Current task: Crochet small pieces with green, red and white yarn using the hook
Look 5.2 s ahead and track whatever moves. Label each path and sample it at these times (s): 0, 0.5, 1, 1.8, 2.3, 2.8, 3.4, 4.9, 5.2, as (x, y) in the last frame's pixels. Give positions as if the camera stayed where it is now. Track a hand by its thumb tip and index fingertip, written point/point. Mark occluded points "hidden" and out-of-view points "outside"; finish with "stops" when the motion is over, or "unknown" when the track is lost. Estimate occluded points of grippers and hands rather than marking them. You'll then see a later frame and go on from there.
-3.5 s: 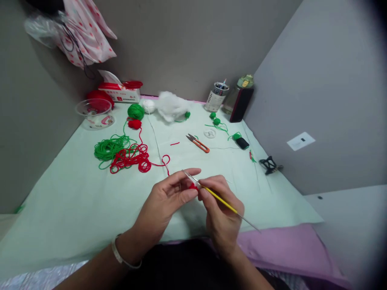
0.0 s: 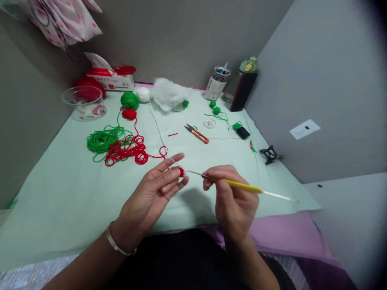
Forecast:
yellow-handled crochet hook: (241, 185) (226, 181) (230, 183) (240, 181) (242, 184) (242, 182) (242, 181) (236, 194) (229, 191)
small red and white crochet piece: (182, 172) (189, 181) (193, 182) (188, 182) (186, 183) (188, 187) (188, 187) (192, 184) (191, 185)
white yarn strand: (174, 160) (178, 165) (183, 167) (178, 164) (172, 161) (175, 160) (174, 160) stops
left hand: (185, 171)/(186, 157) (192, 176)/(190, 161) (196, 178)/(195, 167) (192, 179)/(189, 159) (191, 184)/(183, 150) (195, 186)/(187, 151) (194, 186)/(184, 153) (196, 183)/(187, 156) (198, 186)/(182, 153)
right hand: (213, 178)/(204, 174) (202, 179)/(198, 175) (204, 177)/(199, 173) (218, 177)/(208, 178) (217, 180)/(206, 182) (218, 181)/(208, 184) (218, 182)/(207, 185) (209, 183)/(203, 182) (203, 184)/(196, 183)

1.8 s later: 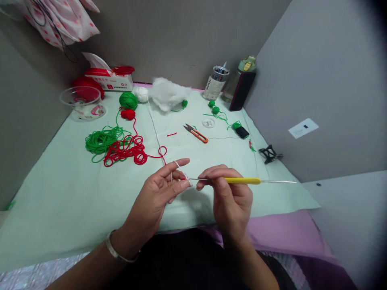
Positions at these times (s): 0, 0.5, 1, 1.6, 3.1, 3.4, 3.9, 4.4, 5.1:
yellow-handled crochet hook: (239, 180) (241, 183) (242, 182) (242, 181) (235, 194) (228, 191) (223, 175) (237, 168) (245, 187)
small red and white crochet piece: (187, 182) (185, 182) (188, 187) (187, 187) (191, 184) (190, 185) (192, 186) (205, 184) (194, 178)
white yarn strand: (177, 164) (171, 161) (174, 160) (173, 160) (174, 164) (172, 162) (170, 161) (139, 159) (185, 162)
left hand: (191, 179)/(189, 159) (190, 184)/(182, 150) (194, 186)/(186, 151) (193, 186)/(184, 153) (195, 183)/(186, 156) (197, 186)/(181, 153) (192, 180)/(181, 152) (142, 148)/(132, 151) (199, 178)/(201, 160)
right hand: (218, 177)/(207, 178) (217, 180)/(205, 182) (217, 181)/(207, 184) (217, 182)/(206, 185) (209, 183)/(202, 182) (203, 184)/(196, 183) (214, 174)/(205, 178) (226, 167)/(217, 172) (216, 179)/(210, 177)

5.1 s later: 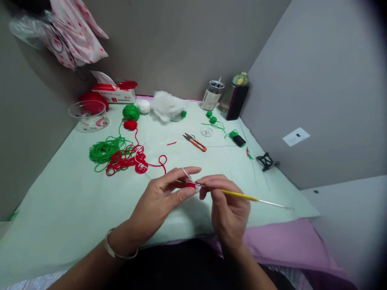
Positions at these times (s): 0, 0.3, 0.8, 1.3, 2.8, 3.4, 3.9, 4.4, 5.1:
yellow-handled crochet hook: (239, 195) (236, 200) (232, 190) (227, 191) (215, 215) (227, 181) (233, 186) (222, 219) (237, 186)
small red and white crochet piece: (193, 186) (193, 187) (192, 186) (190, 188) (189, 191) (191, 187) (187, 188) (190, 192) (184, 181)
left hand: (198, 186)/(199, 169) (198, 186)/(197, 165) (198, 185)/(198, 171) (199, 188)/(194, 165) (195, 185)/(192, 167) (195, 186)/(193, 167) (192, 187)/(190, 167) (193, 184)/(193, 167) (190, 181)/(190, 167)
right hand: (213, 187)/(207, 185) (208, 187)/(203, 185) (209, 183)/(204, 182) (207, 185)/(201, 184) (195, 192)/(188, 184) (209, 178)/(202, 179) (212, 183)/(202, 184) (197, 195)/(188, 188) (210, 182)/(203, 181)

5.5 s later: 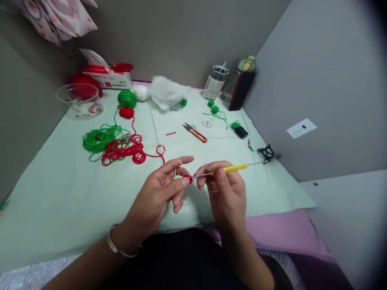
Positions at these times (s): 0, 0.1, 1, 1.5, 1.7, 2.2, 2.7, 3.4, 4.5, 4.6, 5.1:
yellow-handled crochet hook: (231, 168) (234, 171) (221, 204) (229, 169) (232, 170) (226, 200) (207, 214) (233, 176) (236, 203) (230, 212) (232, 185)
left hand: (194, 176)/(195, 159) (193, 177)/(193, 158) (193, 173)/(194, 161) (194, 176)/(193, 160) (192, 177)/(191, 159) (193, 175)/(192, 159) (194, 176)/(192, 159) (192, 174)/(193, 157) (192, 180)/(187, 156) (194, 181)/(187, 154) (196, 177)/(194, 160)
right hand: (217, 168)/(208, 171) (218, 171)/(207, 172) (201, 181)/(193, 175) (214, 168)/(204, 170) (215, 169)/(205, 172) (203, 182)/(194, 176) (195, 184)/(187, 177) (215, 171)/(206, 171) (206, 190)/(197, 182) (197, 194)/(189, 183) (206, 176)/(197, 174)

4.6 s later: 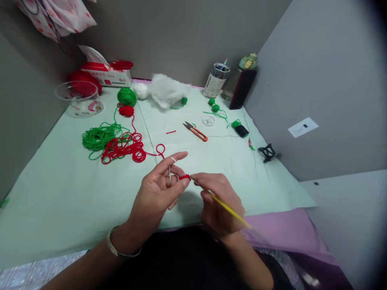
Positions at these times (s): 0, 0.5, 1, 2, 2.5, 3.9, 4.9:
yellow-handled crochet hook: (230, 210) (231, 184) (228, 176) (240, 186) hidden (215, 219) (229, 179)
white yarn strand: (174, 159) (179, 162) (177, 160) (177, 163) (182, 163) (175, 159) (177, 161)
left hand: (194, 180)/(186, 153) (195, 176)/(193, 158) (192, 173)/(190, 155) (189, 172)/(192, 159) (191, 172)/(192, 159) (192, 177)/(189, 155) (192, 175)/(191, 156)
right hand: (196, 192)/(188, 182) (206, 175)/(197, 172) (209, 171)/(200, 172) (206, 177)/(198, 173) unknown

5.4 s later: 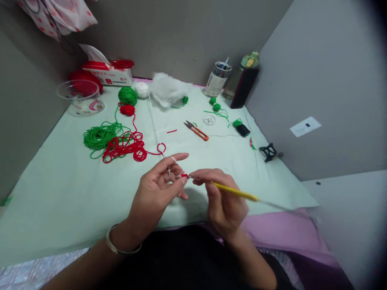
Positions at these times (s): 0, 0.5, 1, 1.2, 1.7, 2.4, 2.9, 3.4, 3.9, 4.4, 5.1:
yellow-handled crochet hook: (236, 192) (228, 184) (238, 174) (232, 172) (212, 214) (223, 200) (232, 168) (214, 221) (239, 179) (242, 178) (233, 172)
small red and white crochet piece: (185, 176) (193, 178) (187, 174) (192, 177) (186, 175) (191, 177) (192, 177) (185, 177) stops
white yarn strand: (175, 160) (182, 162) (177, 158) (181, 161) (175, 156) (183, 162) (180, 161) stops
left hand: (193, 176)/(188, 155) (195, 174)/(194, 157) (190, 171)/(192, 155) (197, 175)/(196, 158) (195, 175)/(188, 152) (193, 172)/(193, 157) (194, 175)/(194, 161) (193, 176)/(188, 156) (194, 177)/(189, 155) (191, 172)/(191, 157) (190, 173)/(190, 158)
right hand: (205, 182)/(195, 176) (206, 174)/(197, 173) (213, 171)/(205, 170) (210, 169)/(202, 169) (195, 188)/(186, 178) (204, 179)/(195, 171) (218, 166)/(206, 170) (192, 192)/(184, 181) (213, 174)/(204, 173) (217, 174)/(207, 172) (212, 169)/(204, 169)

